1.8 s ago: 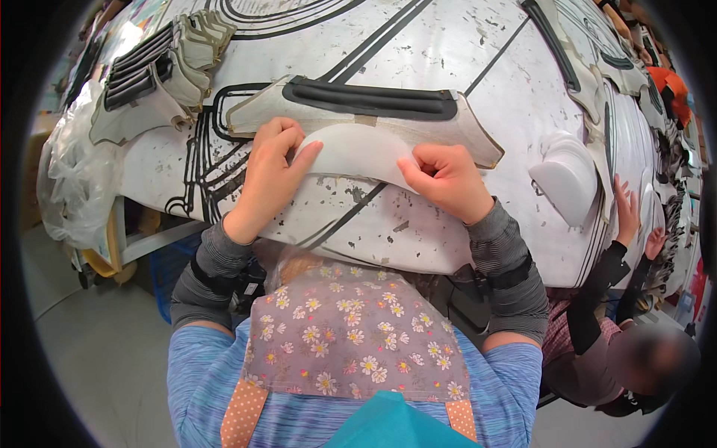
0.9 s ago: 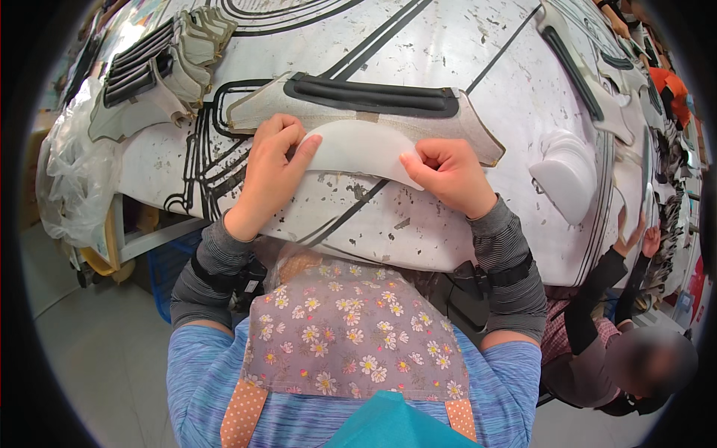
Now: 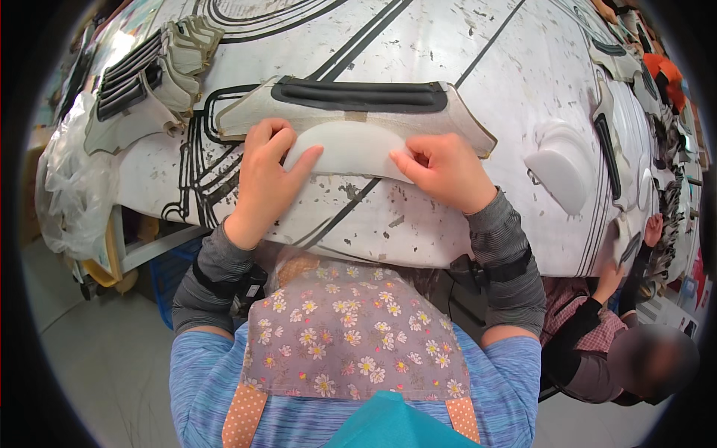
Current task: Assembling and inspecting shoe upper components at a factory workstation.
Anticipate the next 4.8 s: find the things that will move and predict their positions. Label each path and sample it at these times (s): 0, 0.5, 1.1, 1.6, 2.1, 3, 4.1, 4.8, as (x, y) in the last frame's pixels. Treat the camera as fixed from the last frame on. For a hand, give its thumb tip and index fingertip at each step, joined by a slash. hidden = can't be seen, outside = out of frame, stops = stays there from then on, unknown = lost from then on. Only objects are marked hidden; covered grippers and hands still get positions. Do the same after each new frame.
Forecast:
beige shoe upper with black padded collar: (356, 115) (356, 115) (356, 115) (356, 115) (358, 115) (369, 122) (375, 16) (392, 27)
white semicircular heel stiffener: (347, 149) (349, 148) (348, 149) (327, 151) (317, 152) (315, 165) (362, 59) (390, 53)
left hand: (314, 151)/(291, 147) (313, 150)/(291, 148) (314, 149)/(292, 145) (260, 148)/(244, 160) (289, 145)/(273, 109) (288, 150)/(274, 115) (261, 60)/(268, 46) (322, 49)/(339, 79)
right hand: (399, 154)/(425, 166) (399, 153)/(419, 163) (394, 159)/(421, 165) (352, 172)/(353, 152) (309, 159)/(301, 144) (314, 166)/(314, 148) (459, 80)/(432, 72) (436, 57)/(428, 72)

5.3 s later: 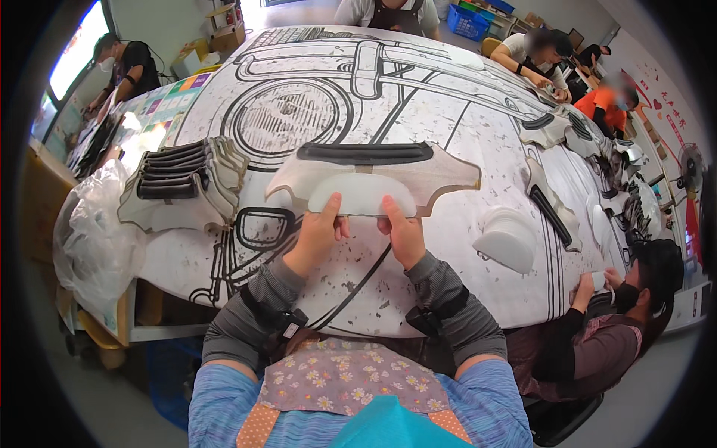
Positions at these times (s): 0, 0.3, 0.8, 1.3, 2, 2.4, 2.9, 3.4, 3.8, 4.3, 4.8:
beige shoe upper with black padded collar: (365, 176) (368, 178) (369, 183) (366, 183) (358, 182) (355, 183) (350, 182) (360, 181) (367, 180) stops
white semicircular heel stiffener: (362, 194) (363, 197) (366, 202) (363, 200) (350, 199) (345, 200) (339, 201) (358, 201) (371, 201) (376, 202) (379, 203)
left hand: (337, 193)/(346, 208) (347, 199)/(357, 212) (359, 212)/(365, 225) (345, 196)/(351, 203) (322, 184)/(333, 188) (304, 181)/(316, 178) (315, 186)/(320, 178) (331, 196)/(337, 195) (347, 201)/(351, 196) (353, 204)/(359, 200) (350, 200)/(354, 194)
right hand: (389, 196)/(381, 204) (379, 202)/(372, 211) (369, 212)/(361, 228) (375, 206)/(367, 217) (381, 201)/(373, 217) (376, 205)/(370, 225) (366, 219)/(363, 230) (403, 190)/(391, 194) (413, 197)/(397, 199) (404, 199)/(395, 194) (377, 205)/(371, 215)

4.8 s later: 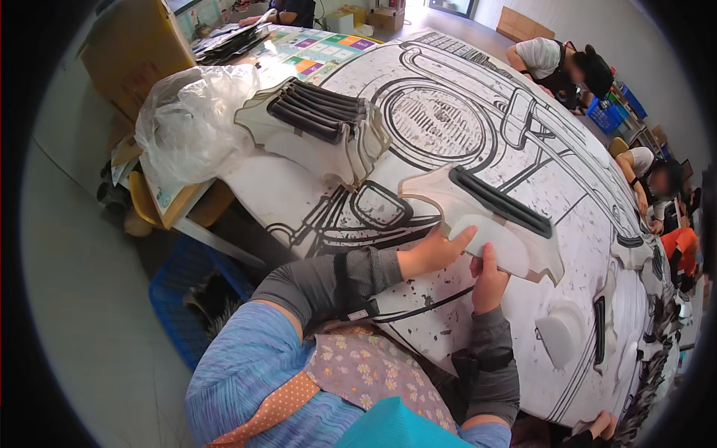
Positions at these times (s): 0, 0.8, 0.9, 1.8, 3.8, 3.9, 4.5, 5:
beige shoe upper with black padded collar: (493, 222) (461, 193) (452, 197) (423, 180) (289, 135) (294, 133) (289, 134) (286, 135)
white semicircular heel stiffener: (491, 243) (452, 213) (447, 215) (414, 205) (283, 146) stops
left hand: (470, 228)/(474, 224) (436, 207)/(437, 201) (435, 209)/(433, 201) (368, 190)/(384, 193) (275, 144)/(275, 138) (275, 142)/(271, 136) (299, 146)/(283, 142) (301, 166)/(291, 153)
right hand: (488, 244)/(478, 250) (474, 229)/(478, 226) (464, 229)/(469, 228) (461, 217)/(446, 228) (396, 267)/(401, 246) (408, 270)/(410, 248) (443, 202)/(445, 198) (473, 148)/(460, 150)

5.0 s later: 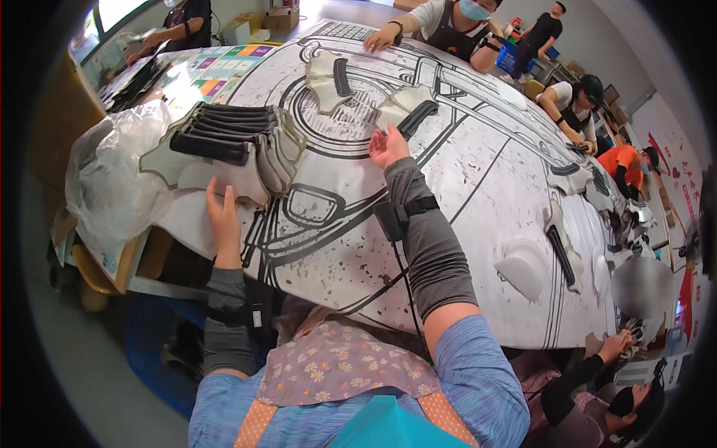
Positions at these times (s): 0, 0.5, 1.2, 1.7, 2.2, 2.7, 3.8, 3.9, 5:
beige shoe upper with black padded collar: (406, 112) (471, 129) (541, 198) (390, 222) stops
white semicircular heel stiffener: (520, 273) (520, 273) (520, 273) (520, 273) (520, 273) (516, 272) (396, 257) (391, 255) (335, 216)
beige shoe upper with black padded collar: hidden hidden hidden hidden hidden hidden (484, 195) (484, 195) (543, 210)
left hand: (227, 188)/(215, 178) (223, 188)/(214, 179) (219, 189)/(210, 180) (224, 190)/(213, 179) (212, 191)/(201, 180) (211, 193)/(210, 181) (342, 254)/(348, 244) (340, 256)/(346, 248) (290, 223)/(296, 225)
right hand: (388, 125)/(375, 129) (509, 134)/(503, 131) (579, 233)/(571, 214) (468, 227)/(462, 224) (478, 249)/(479, 250) (520, 286)/(537, 282) (428, 264)/(432, 262) (420, 259)/(425, 257) (506, 201)/(503, 190)

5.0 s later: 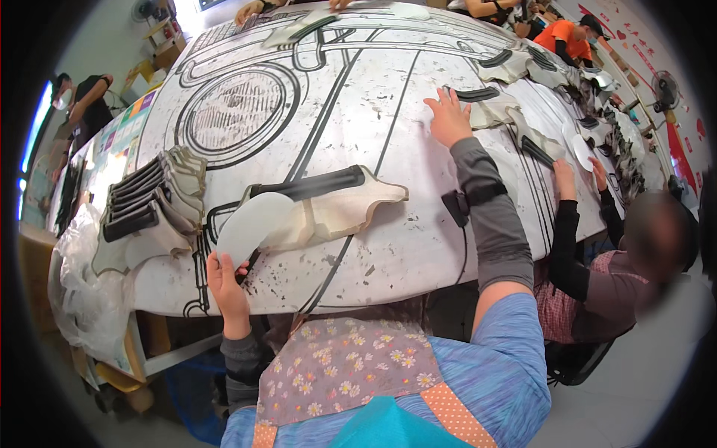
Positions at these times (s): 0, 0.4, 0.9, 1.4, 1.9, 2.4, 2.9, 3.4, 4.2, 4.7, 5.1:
white semicircular heel stiffener: (252, 226) (286, 222) (292, 202) (290, 203) (293, 204) (295, 205) (296, 206) (293, 205) (283, 210) (288, 210) (270, 217)
left hand: (221, 253)/(229, 251) (263, 230)/(269, 226) (276, 229)/(270, 216) (282, 236)/(273, 228) (285, 236)/(275, 229) (286, 234)/(277, 228) (285, 235)/(276, 228) (285, 237)/(274, 229) (281, 236)/(271, 225) stops
right hand: (437, 116)/(429, 106) (353, 214)/(353, 214) (346, 208)/(368, 215) (346, 219)/(362, 223) (347, 221)/(364, 226) (347, 221)/(363, 227) (345, 221)/(362, 226) (353, 220)/(368, 217) (348, 225)/(367, 220) (348, 226)/(366, 220) (334, 220)/(330, 204)

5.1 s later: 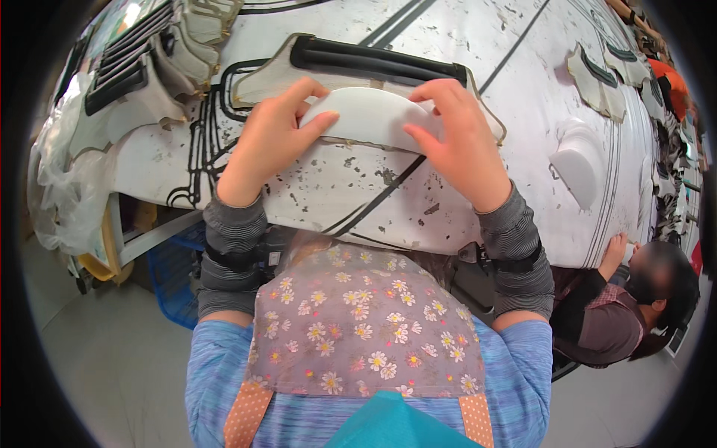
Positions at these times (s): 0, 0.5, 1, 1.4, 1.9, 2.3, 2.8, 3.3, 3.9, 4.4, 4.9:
beige shoe upper with black padded collar: (373, 84) (373, 84) (370, 90) (369, 92) (368, 93) (371, 92) (302, 33) outside outside outside outside
white semicircular heel stiffener: (369, 116) (335, 116) (331, 115) (330, 115) (329, 115) (336, 112) (367, 64) (522, 7) outside outside (593, 12)
left hand: (330, 118)/(318, 99) (234, 91)/(227, 101) (301, 112)/(286, 113) (284, 101)/(277, 106) (287, 101)/(279, 105) (304, 113)/(284, 105) (261, 81)/(216, 53) unknown
right hand: (412, 127)/(416, 103) (333, 116)/(335, 94) (332, 116)/(338, 92) (332, 114)/(335, 86) (330, 115)/(337, 88) (332, 111)/(343, 85) (450, 78)/(416, 76) (575, 102)/(567, 44) (655, 75)/(619, 12) (630, 57)/(603, 29) (662, 84)/(624, 37)

